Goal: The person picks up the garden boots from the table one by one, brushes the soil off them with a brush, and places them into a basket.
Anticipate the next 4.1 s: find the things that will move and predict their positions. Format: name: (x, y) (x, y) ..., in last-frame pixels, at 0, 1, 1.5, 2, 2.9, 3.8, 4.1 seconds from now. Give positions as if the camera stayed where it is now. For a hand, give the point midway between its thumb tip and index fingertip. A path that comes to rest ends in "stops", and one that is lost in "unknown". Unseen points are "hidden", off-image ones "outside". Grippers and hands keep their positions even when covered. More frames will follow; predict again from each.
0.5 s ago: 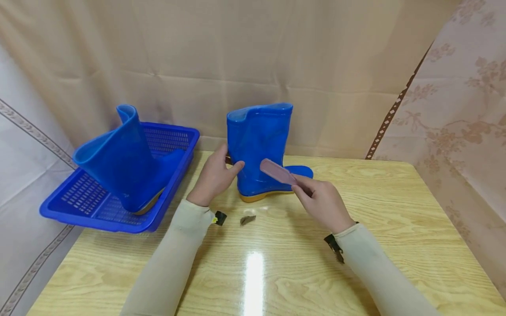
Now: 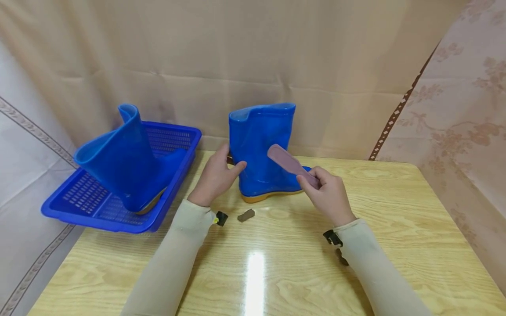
pink cleaning brush: (291, 164) (335, 167) (343, 181) (340, 186) (339, 207) stops
left hand: (243, 153) (243, 154) (243, 154) (243, 154) (243, 154) (247, 163) unknown
right hand: (303, 182) (344, 184) (351, 196) (345, 202) (320, 169) (321, 167) unknown

